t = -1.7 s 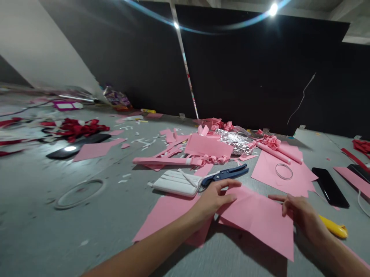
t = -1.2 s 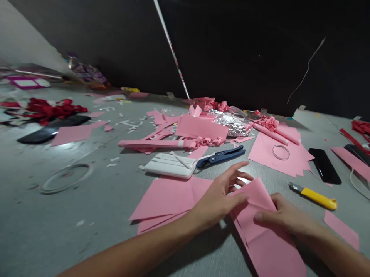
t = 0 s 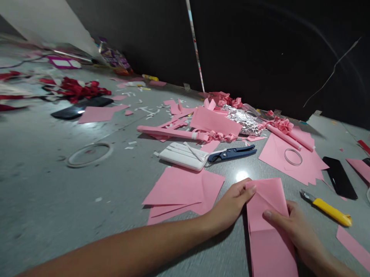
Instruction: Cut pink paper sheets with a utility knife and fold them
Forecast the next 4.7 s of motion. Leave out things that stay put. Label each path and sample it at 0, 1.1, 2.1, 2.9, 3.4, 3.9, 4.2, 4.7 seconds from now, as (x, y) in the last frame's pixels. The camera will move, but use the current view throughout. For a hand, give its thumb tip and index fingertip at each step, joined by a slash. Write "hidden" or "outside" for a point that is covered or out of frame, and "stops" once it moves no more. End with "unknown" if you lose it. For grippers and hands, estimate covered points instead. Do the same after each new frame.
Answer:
creased pink paper sheet: (269, 229) (267, 209) (261, 201) (257, 202) (252, 198) (243, 179) (240, 177) (247, 187)
left hand: (261, 184)/(255, 196) (260, 194)/(259, 204) (253, 184)/(255, 198) (246, 186)/(247, 187) (239, 185)/(236, 191) (234, 168)/(231, 175) (230, 166)/(229, 171) (232, 171)/(233, 174)
right hand: (262, 211)/(259, 211) (266, 205)/(260, 208) (274, 200)/(275, 223) (269, 207)/(275, 230) (267, 214)/(267, 234) (257, 212)/(255, 236) (254, 218)/(249, 232) (261, 220)/(255, 235)

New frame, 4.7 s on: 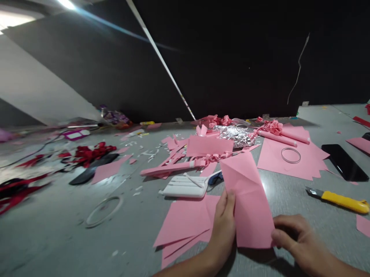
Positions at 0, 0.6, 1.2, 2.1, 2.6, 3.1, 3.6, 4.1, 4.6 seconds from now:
creased pink paper sheet: (249, 199) (264, 216) (268, 221) (271, 225) (272, 228) (269, 223) (261, 211) (250, 198) (245, 189)
left hand: (231, 188)/(236, 190) (250, 198)/(257, 206) (259, 200)/(264, 214) (264, 204)/(272, 212) (265, 207)/(269, 222) (259, 202)/(266, 214) (248, 196)/(253, 208) (237, 190)/(241, 203) (231, 183)/(233, 197)
right hand: (266, 231)/(268, 249) (276, 210)/(282, 234) (279, 204)/(289, 228) (286, 192)/(294, 216) (291, 182)/(288, 195) (287, 189)/(287, 210) (267, 216)/(280, 238) (263, 221)/(276, 245) (265, 224)/(266, 246)

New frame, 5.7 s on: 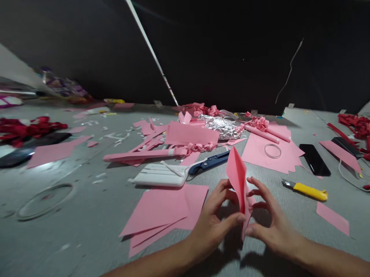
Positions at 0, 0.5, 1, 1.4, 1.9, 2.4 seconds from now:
creased pink paper sheet: (240, 191) (249, 178) (248, 182) (243, 189) (257, 219) (253, 237)
left hand: (247, 213)/(243, 206) (231, 191)/(231, 195) (230, 177)/(225, 173) (217, 164)/(219, 172) (237, 190)/(238, 179) (240, 207)/(235, 218)
right hand: (240, 232)/(248, 182) (265, 191)/(257, 186) (263, 183)/(264, 185) (279, 179)/(269, 180) (256, 199)/(272, 212) (250, 214)/(263, 230)

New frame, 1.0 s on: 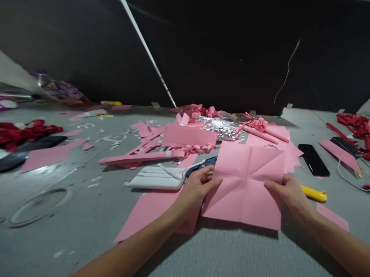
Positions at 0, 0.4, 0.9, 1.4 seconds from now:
creased pink paper sheet: (246, 184) (241, 191) (255, 221) (251, 240)
left hand: (227, 179)/(223, 175) (214, 166)/(217, 174) (235, 192)/(236, 181) (238, 209)/(234, 220)
right hand: (262, 184)/(262, 186) (277, 181)/(267, 181) (255, 201)/(271, 214) (249, 216)/(262, 232)

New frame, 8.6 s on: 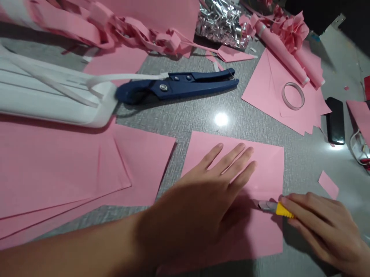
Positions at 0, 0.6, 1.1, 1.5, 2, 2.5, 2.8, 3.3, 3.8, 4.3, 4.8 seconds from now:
creased pink paper sheet: (240, 200) (238, 199) (239, 195) (238, 194) (237, 192) (236, 193) (236, 193) stops
yellow utility knife: (282, 209) (280, 202) (279, 203) (278, 203) (279, 204) (281, 205) (283, 205) (287, 205) (291, 205) (295, 205) (300, 205)
left hand: (246, 205)/(256, 164) (252, 210)/(257, 165) (254, 211)/(260, 165) (252, 209)/(260, 165) (247, 205)/(261, 166) stops
right hand: (295, 216)/(280, 206) (291, 211)/(275, 199) (292, 209)/(275, 197) (292, 208)/(274, 197) (291, 210)/(275, 199) (294, 211)/(278, 199) (296, 211)/(280, 198) (301, 210)/(283, 198) (304, 212)/(286, 199) (308, 213)/(290, 198) (314, 214)/(296, 197)

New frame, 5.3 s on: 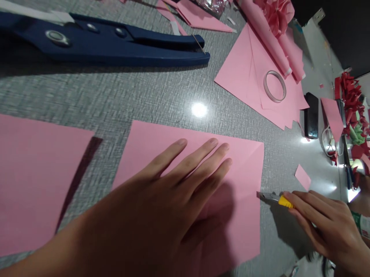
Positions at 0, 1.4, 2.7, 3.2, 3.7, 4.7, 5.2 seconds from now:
creased pink paper sheet: (203, 200) (244, 206) (233, 207) stops
yellow utility knife: (284, 202) (296, 203) (259, 211) (256, 209) (256, 208) (263, 212) (265, 212)
left hand: (227, 211)/(232, 165) (220, 210)/(226, 203) (220, 216)/(235, 173) (220, 218)/(235, 170) (220, 216)/(233, 171) (227, 220)/(234, 174) (221, 213)/(233, 177)
right hand: (295, 210)/(281, 197) (302, 208)/(297, 202) (271, 220)/(257, 208) (271, 213)/(256, 205) (272, 213)/(256, 205) (279, 224)/(260, 210) (281, 224)/(265, 207)

